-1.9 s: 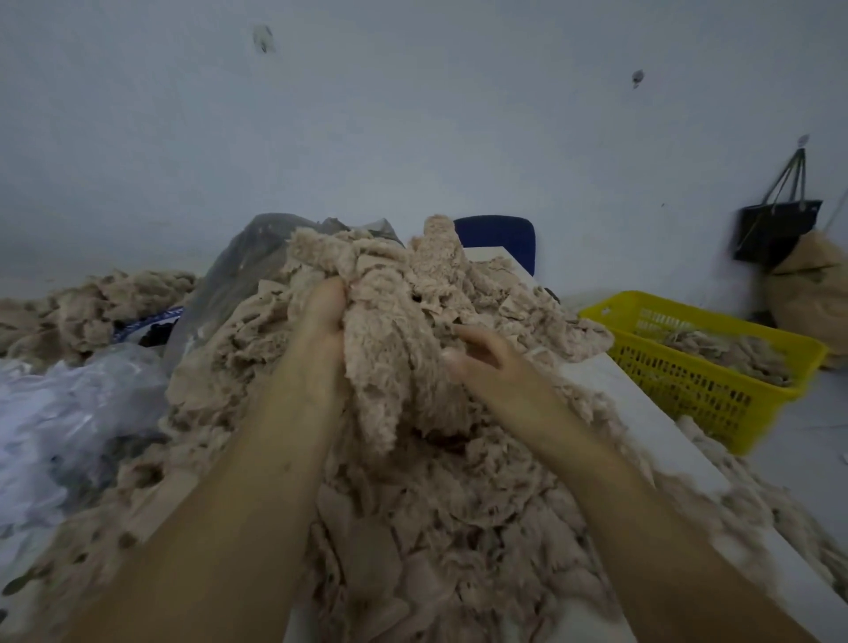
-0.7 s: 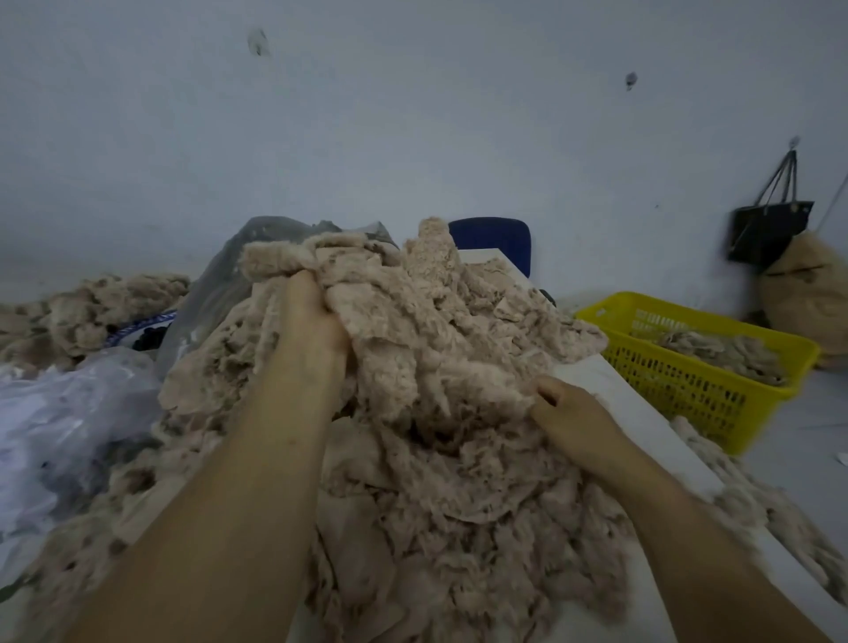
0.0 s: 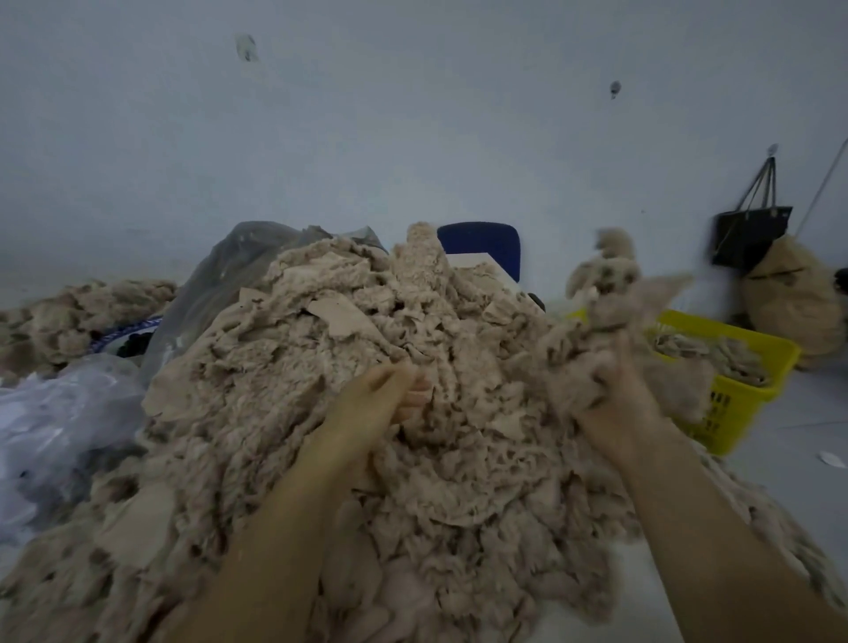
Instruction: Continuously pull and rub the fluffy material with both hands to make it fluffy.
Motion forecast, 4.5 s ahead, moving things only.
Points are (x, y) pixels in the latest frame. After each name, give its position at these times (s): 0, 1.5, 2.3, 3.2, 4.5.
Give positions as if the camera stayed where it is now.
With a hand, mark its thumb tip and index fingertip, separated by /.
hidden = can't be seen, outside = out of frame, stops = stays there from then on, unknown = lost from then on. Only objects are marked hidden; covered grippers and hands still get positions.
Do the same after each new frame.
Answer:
bunch of beige fluffy fabric: (612, 338) (531, 432) (461, 413) (423, 390) (376, 406)
left hand: (416, 359)/(428, 374) (523, 457)/(516, 415) (410, 364)/(401, 359) (402, 331)/(424, 336) (336, 318)/(343, 332)
right hand: (616, 325)/(572, 319) (554, 394)/(548, 394) (528, 417)/(535, 420) (445, 366)/(464, 395) (387, 398)/(389, 371)

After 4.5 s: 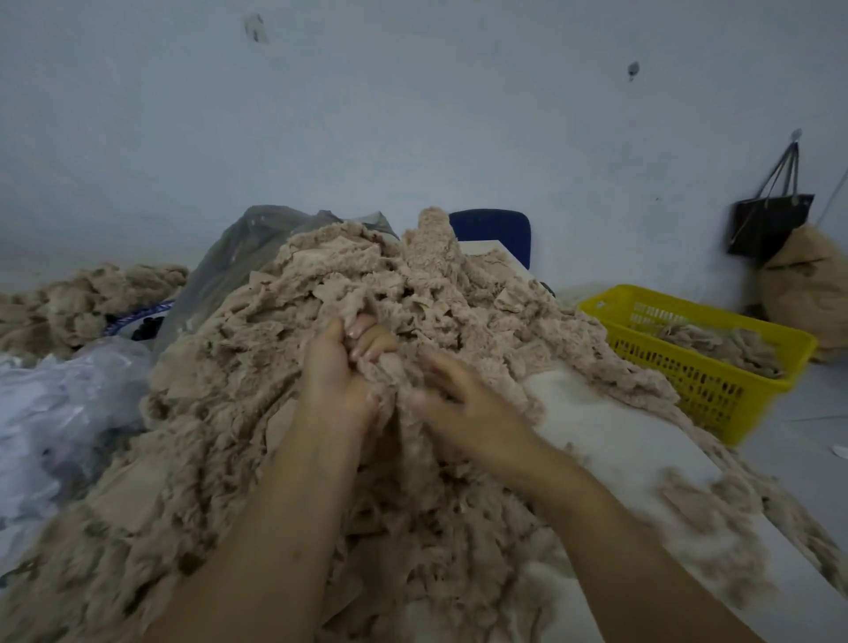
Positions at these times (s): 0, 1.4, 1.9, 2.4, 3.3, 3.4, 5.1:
bunch of beige fluffy fabric: (394, 391) (443, 386) (402, 368) (407, 366) (529, 410) (606, 358) (444, 375)
left hand: (352, 302)/(360, 316) (382, 296)/(415, 329) (347, 291)/(376, 298) (386, 297)/(384, 290) (501, 392)/(509, 368) (469, 363)/(474, 348) (315, 314)/(346, 330)
right hand: (406, 383)/(406, 356) (490, 345)/(480, 365) (528, 347)/(527, 383) (497, 366)/(493, 392) (528, 373)/(511, 398) (641, 343)/(579, 341) (522, 381)/(519, 383)

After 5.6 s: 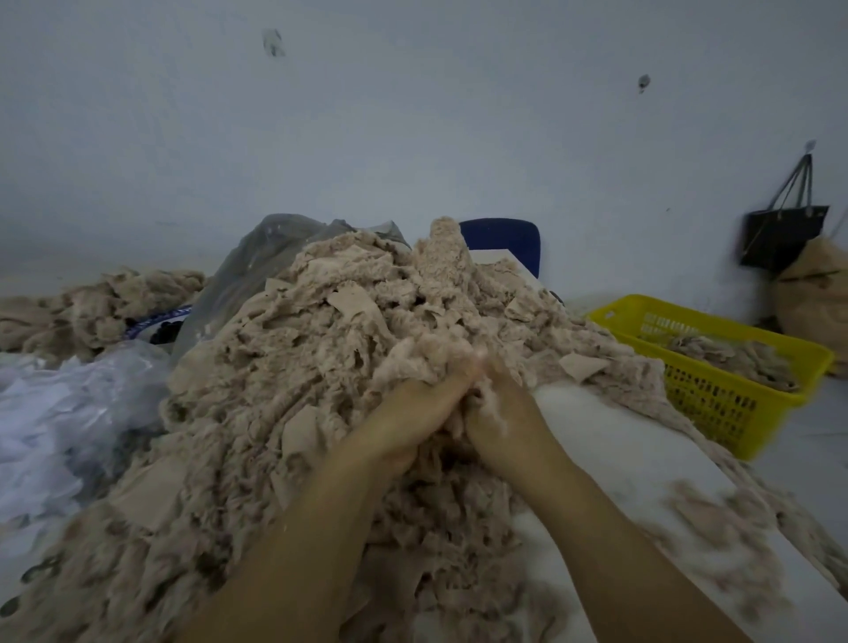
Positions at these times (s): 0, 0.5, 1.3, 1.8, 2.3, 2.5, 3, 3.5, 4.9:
bunch of beige fluffy fabric: (437, 371) (387, 372) (448, 402) (421, 402) (392, 402) (408, 399) (431, 407) (401, 450) (401, 419)
left hand: (483, 338)/(482, 401) (353, 333)/(348, 332) (450, 376)/(448, 387) unknown
right hand: (469, 370)/(456, 386) (557, 411)/(544, 407) (496, 369)/(483, 368) unknown

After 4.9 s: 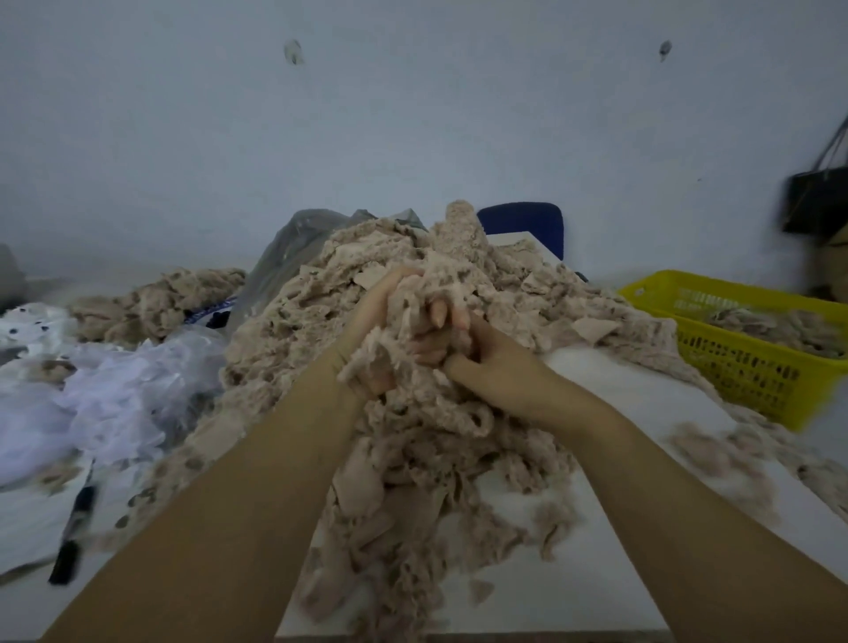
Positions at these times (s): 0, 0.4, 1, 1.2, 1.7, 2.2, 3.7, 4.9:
bunch of beige fluffy fabric: (417, 358) (427, 350) (441, 339) (454, 311) (557, 308) (438, 329) (466, 326) (417, 311)

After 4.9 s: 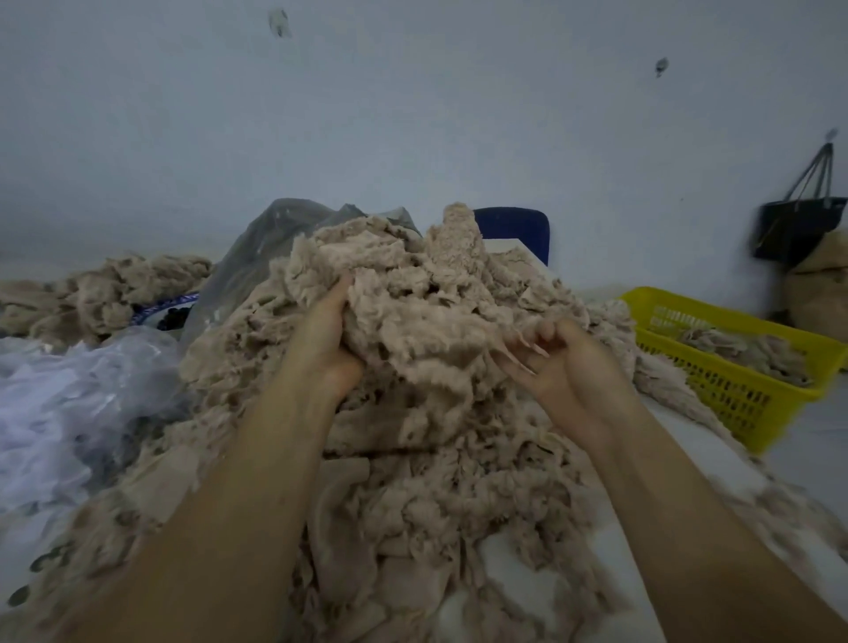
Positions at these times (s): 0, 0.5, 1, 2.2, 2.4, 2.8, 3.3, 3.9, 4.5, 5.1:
bunch of beige fluffy fabric: (417, 338) (391, 322) (440, 370) (469, 340) (491, 377) (391, 327) (445, 388) (423, 348) (454, 366) (436, 403)
left hand: (361, 271)/(392, 273) (332, 242)/(336, 239) (405, 341)/(413, 344) (475, 282)/(504, 299) (502, 345)/(507, 356) (390, 309)/(377, 311) (490, 410)/(485, 437) (400, 294)/(423, 304) (295, 305)/(304, 313) (389, 363)/(411, 367)
right hand: (532, 327)/(543, 339) (507, 367)/(528, 386) (538, 339)/(571, 377) (432, 348)/(461, 298) (489, 372)/(482, 347) (563, 353)/(529, 368) (442, 344)/(442, 355) (457, 379)/(478, 419) (602, 344)/(594, 347) (513, 342)/(485, 351)

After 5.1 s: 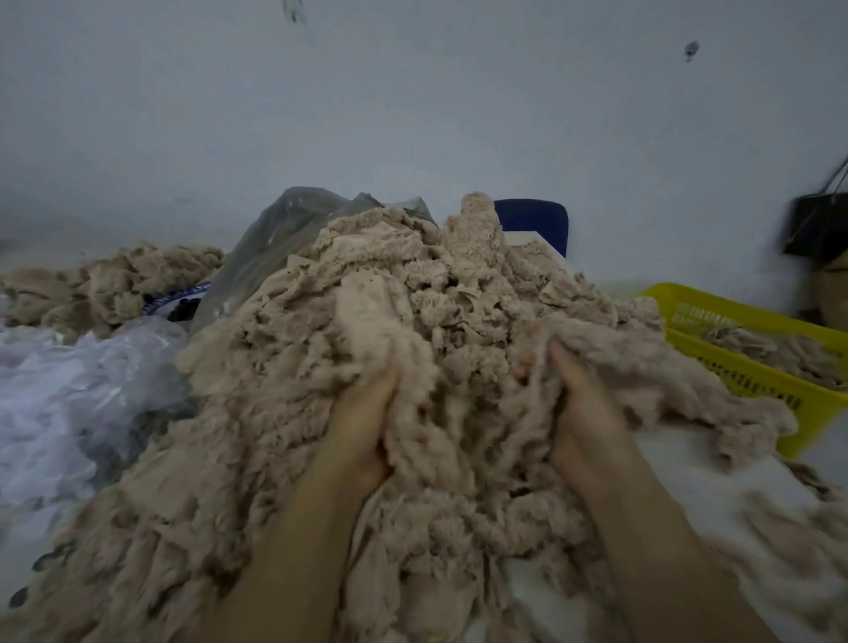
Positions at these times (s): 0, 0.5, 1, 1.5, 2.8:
bunch of beige fluffy fabric: (457, 404) (443, 382) (478, 391) (524, 395) (491, 395)
left hand: (407, 361)/(430, 365) (282, 348)/(285, 359) (435, 352)/(468, 363) (314, 354)/(320, 365) (356, 301)/(412, 336)
right hand: (543, 340)/(511, 349) (558, 341)/(529, 358) (431, 399)/(422, 372) (633, 342)/(580, 325) (557, 330)/(573, 326)

